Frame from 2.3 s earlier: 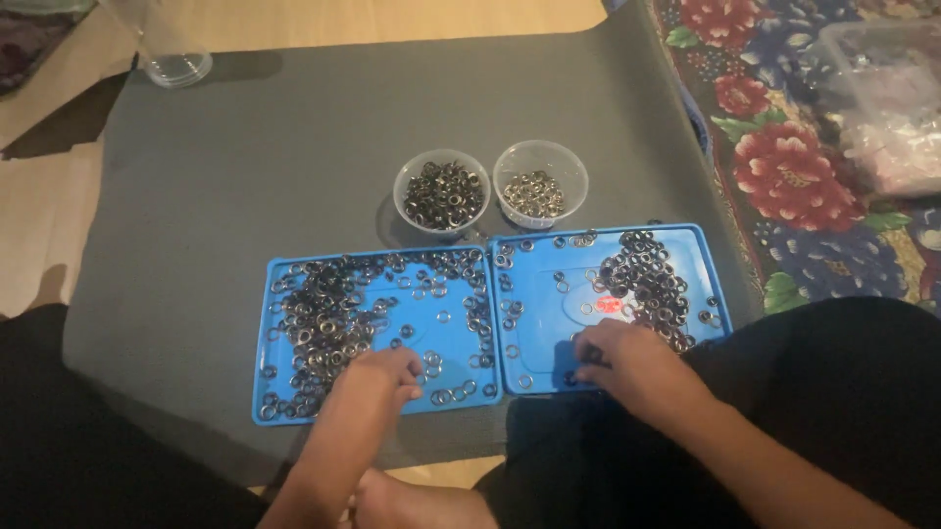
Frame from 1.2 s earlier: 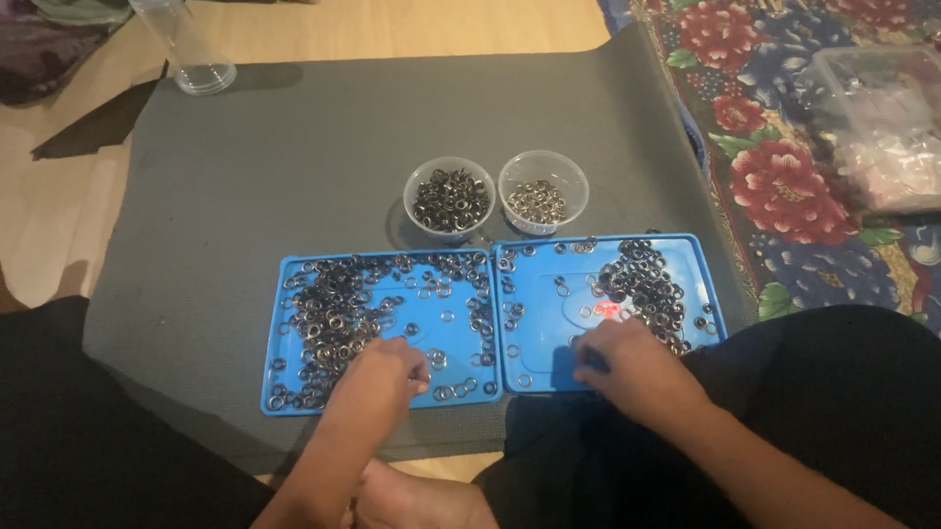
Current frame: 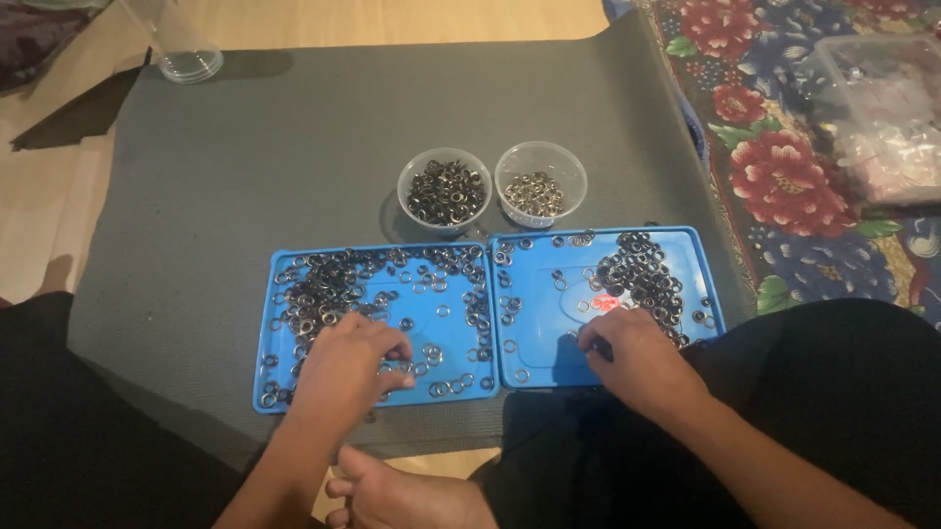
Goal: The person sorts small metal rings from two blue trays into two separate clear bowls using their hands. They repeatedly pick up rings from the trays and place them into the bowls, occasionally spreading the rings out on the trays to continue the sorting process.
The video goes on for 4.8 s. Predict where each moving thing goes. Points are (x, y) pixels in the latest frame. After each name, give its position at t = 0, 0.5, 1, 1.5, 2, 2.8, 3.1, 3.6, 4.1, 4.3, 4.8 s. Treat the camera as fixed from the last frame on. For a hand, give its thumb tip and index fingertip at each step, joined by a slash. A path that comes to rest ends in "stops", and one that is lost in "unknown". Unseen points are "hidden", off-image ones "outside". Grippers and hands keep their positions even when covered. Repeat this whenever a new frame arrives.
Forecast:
bunch of thin silver rings: (421, 361) (421, 364) (422, 361) (432, 358) (440, 352) (447, 348) (443, 345) (505, 252) (551, 195) hidden hidden
left hand: (408, 385)/(408, 359) (404, 377)/(402, 355) (406, 375)/(405, 368) (422, 375)/(420, 364) (436, 362)/(438, 339) (450, 356)/(445, 344) (441, 353)/(436, 348) (515, 257)/(514, 255) (536, 195)/(546, 186) (535, 203)/(532, 189) (449, 386)/(452, 361)

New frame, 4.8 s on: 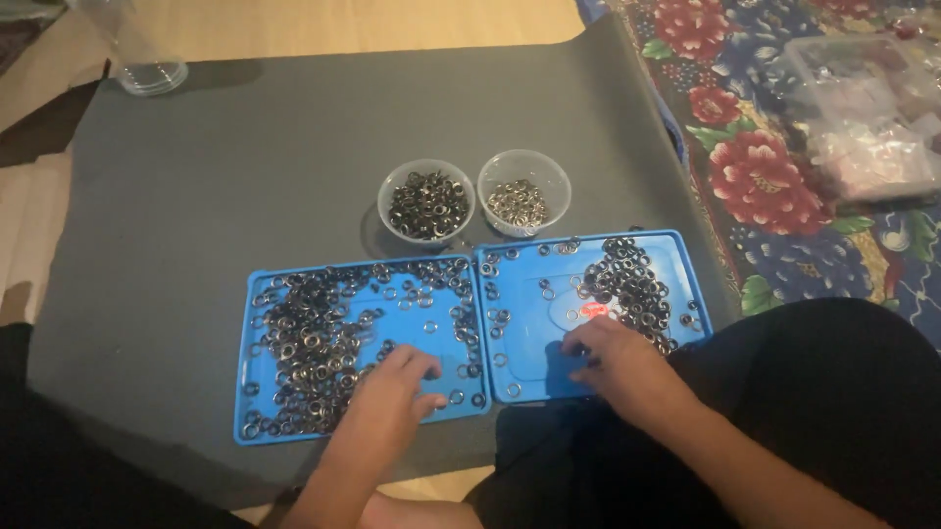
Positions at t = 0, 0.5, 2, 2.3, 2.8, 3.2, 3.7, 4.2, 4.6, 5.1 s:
left hand: (437, 404)/(439, 379) (416, 390)/(433, 372) (435, 407)/(430, 403) (443, 407)/(441, 395) (471, 378)/(462, 369) (465, 391)/(454, 388) (442, 410)/(443, 406) (435, 415)/(445, 413) (439, 407)/(446, 397) (449, 400)/(457, 396)
right hand: (580, 380)/(566, 356) (606, 351)/(590, 337) (526, 395)/(525, 386) (526, 392)/(525, 384) (535, 381)/(507, 347) (526, 387)/(517, 374) (519, 397)/(519, 389) (521, 393)/(522, 389) (517, 399)/(520, 391) (554, 354)/(551, 344)

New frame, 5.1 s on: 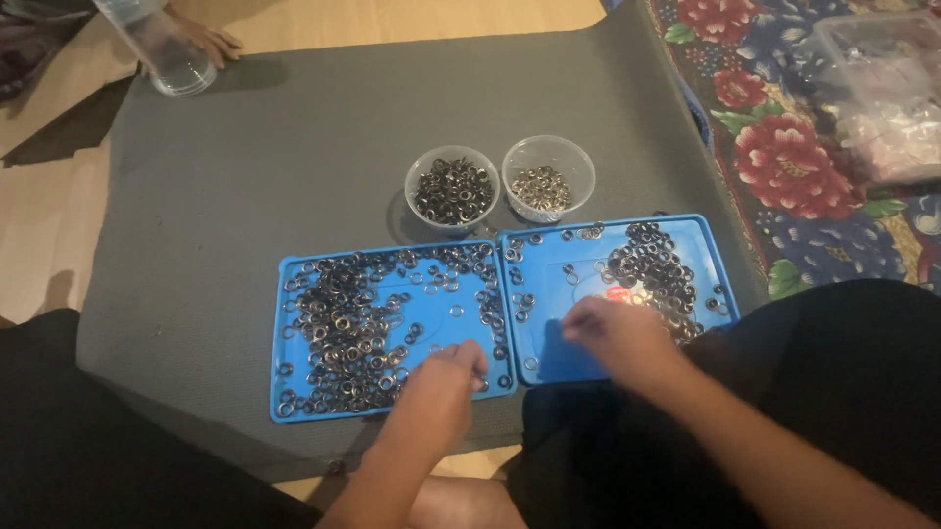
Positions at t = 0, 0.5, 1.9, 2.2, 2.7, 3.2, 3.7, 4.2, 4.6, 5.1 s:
bunch of thin silver rings: (478, 384) (478, 387) (462, 389) (460, 389) (461, 388) (462, 392) (456, 393) (448, 395) (455, 377) (465, 383)
left hand: (470, 382)/(478, 379) (470, 390)/(475, 385) (458, 379)/(462, 367) (451, 380)/(462, 375) (466, 380)/(461, 358) (448, 394)/(470, 382) (436, 394)/(456, 389) (446, 395)/(449, 391) (450, 379)/(449, 373) (456, 387)/(459, 382)
right hand: (576, 338)/(572, 329) (611, 331)/(605, 327) (600, 314)/(603, 307) (601, 317)/(605, 307) (608, 325)/(608, 312) (611, 312)/(620, 302) (613, 313)/(620, 305) (618, 315)/(619, 303) (614, 312)/(623, 302) (633, 303)/(637, 291)

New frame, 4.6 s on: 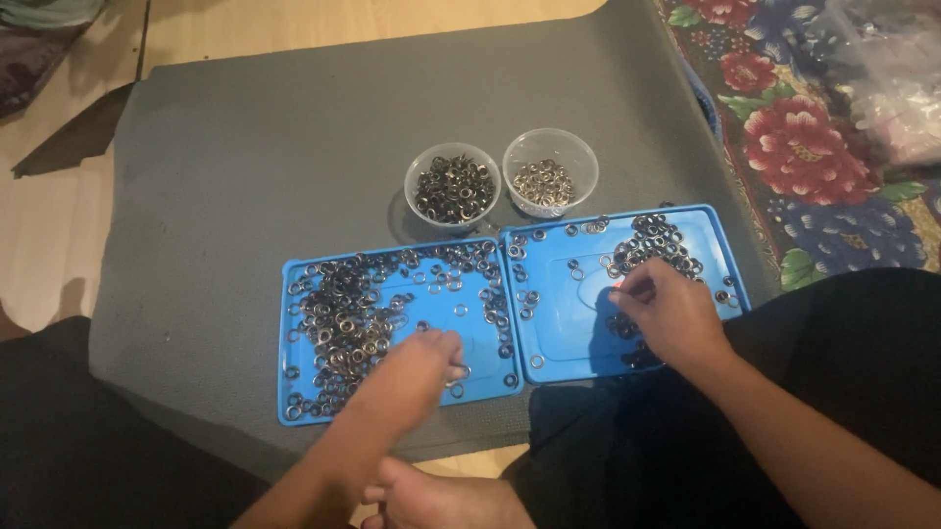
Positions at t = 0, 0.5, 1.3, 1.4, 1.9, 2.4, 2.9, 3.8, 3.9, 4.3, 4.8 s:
large pile of dark metal rings: (343, 326) (343, 326) (343, 326) (343, 326) (343, 326) (343, 326) (343, 326) (349, 333) (357, 326) (382, 323) (406, 321)
small pile of dark metal rings: (657, 250) (657, 250) (657, 250) (657, 250) (657, 250) (657, 250) (657, 250) (640, 288) (617, 284) (590, 296) (598, 298)
bunch of thin silver rings: (459, 372) (469, 378) (471, 382) (471, 382) (473, 382) (526, 214) hidden hidden hidden hidden hidden
left hand: (453, 374)/(452, 368) (460, 382)/(463, 377) (455, 394)/(469, 384) (460, 392)/(464, 385) (470, 388)/(468, 381) (523, 215)/(528, 218) (518, 196)/(511, 190) (382, 332)/(347, 296) (415, 333)/(381, 291) (429, 312)/(402, 272) (433, 292)/(411, 259)
right hand: (617, 301)/(626, 291) (636, 292)/(640, 279) (609, 335)/(612, 330) (608, 335)/(609, 327) (606, 330)/(604, 320) (613, 331)/(615, 313) (598, 279)/(598, 271) (619, 272)/(660, 239) (580, 291)/(616, 250) (589, 281)/(593, 260) (578, 275)/(598, 238)

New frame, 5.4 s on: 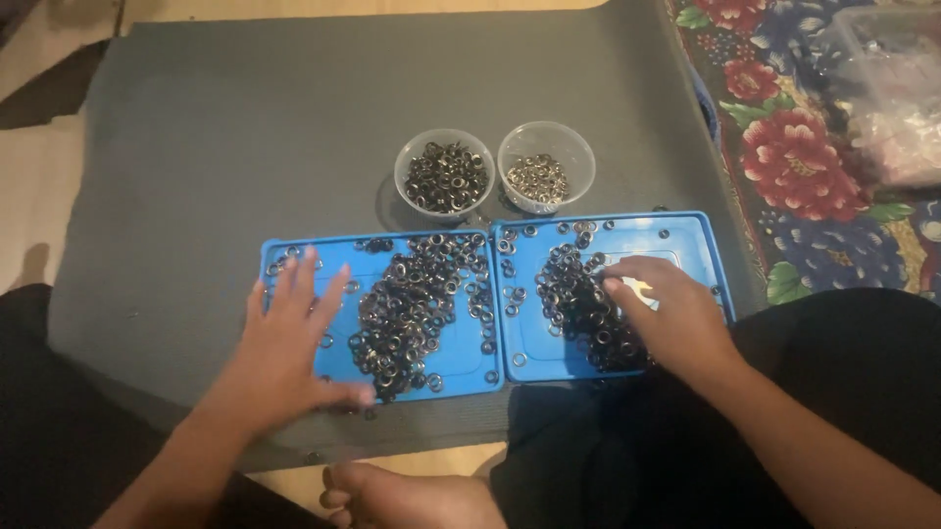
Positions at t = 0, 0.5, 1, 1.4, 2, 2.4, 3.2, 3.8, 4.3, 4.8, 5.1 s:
large pile of dark metal rings: (404, 312) (404, 312) (404, 312) (404, 312) (404, 312) (404, 312) (404, 312) (437, 293) (431, 298) stops
left hand: (387, 395)/(350, 271) (373, 392)/(376, 306) (385, 429)/(387, 320) (359, 358)/(367, 298) (329, 407)/(286, 296) (308, 485)/(296, 451) (421, 369)/(394, 308) (453, 320)/(433, 293) (376, 291)/(306, 262) (361, 256)/(300, 233) (378, 259)/(326, 226)
right hand: (611, 276)/(611, 267) (621, 289)/(620, 280) (623, 294)/(623, 286) (623, 292)/(625, 285) (625, 295)/(629, 286) (624, 304)/(626, 292) (612, 314)/(624, 286) (594, 302)/(584, 287) (601, 271)/(671, 249) (632, 255)/(706, 258) (635, 243)/(698, 235)

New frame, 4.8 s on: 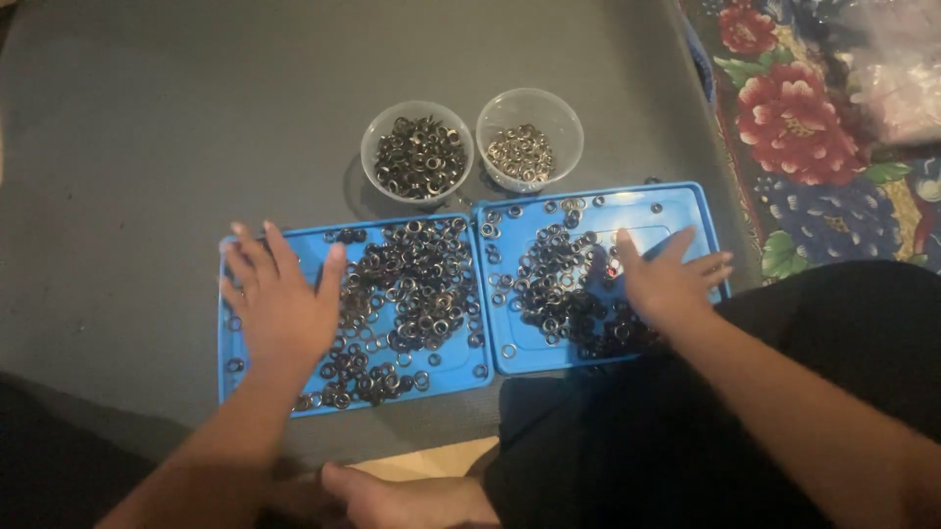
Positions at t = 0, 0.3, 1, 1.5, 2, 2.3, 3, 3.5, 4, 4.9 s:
large pile of dark metal rings: (409, 297) (410, 292) (406, 295) (416, 292) (424, 286) (425, 278) (424, 277) (427, 281) stops
small pile of dark metal rings: (569, 291) (567, 287) (568, 286) (560, 286) (541, 276) (542, 278) (538, 280) (541, 286) stops
left hand: (334, 247)/(266, 226) (352, 249)/(294, 217) (333, 246)/(273, 225) (391, 226)/(345, 200) (447, 278)/(414, 238) (452, 304)/(410, 244) (419, 340)/(415, 298) (432, 325)/(420, 319) (428, 313)/(426, 296) (427, 303)/(425, 307)
right hand: (618, 228)/(692, 226) (620, 215)/(684, 203) (613, 207)/(673, 198) (569, 210)/(618, 185) (513, 277)/(526, 232) (535, 290)/(560, 241) (546, 328)/(541, 279) (568, 308)/(556, 293) (605, 282)/(597, 275) (577, 305)/(578, 288)

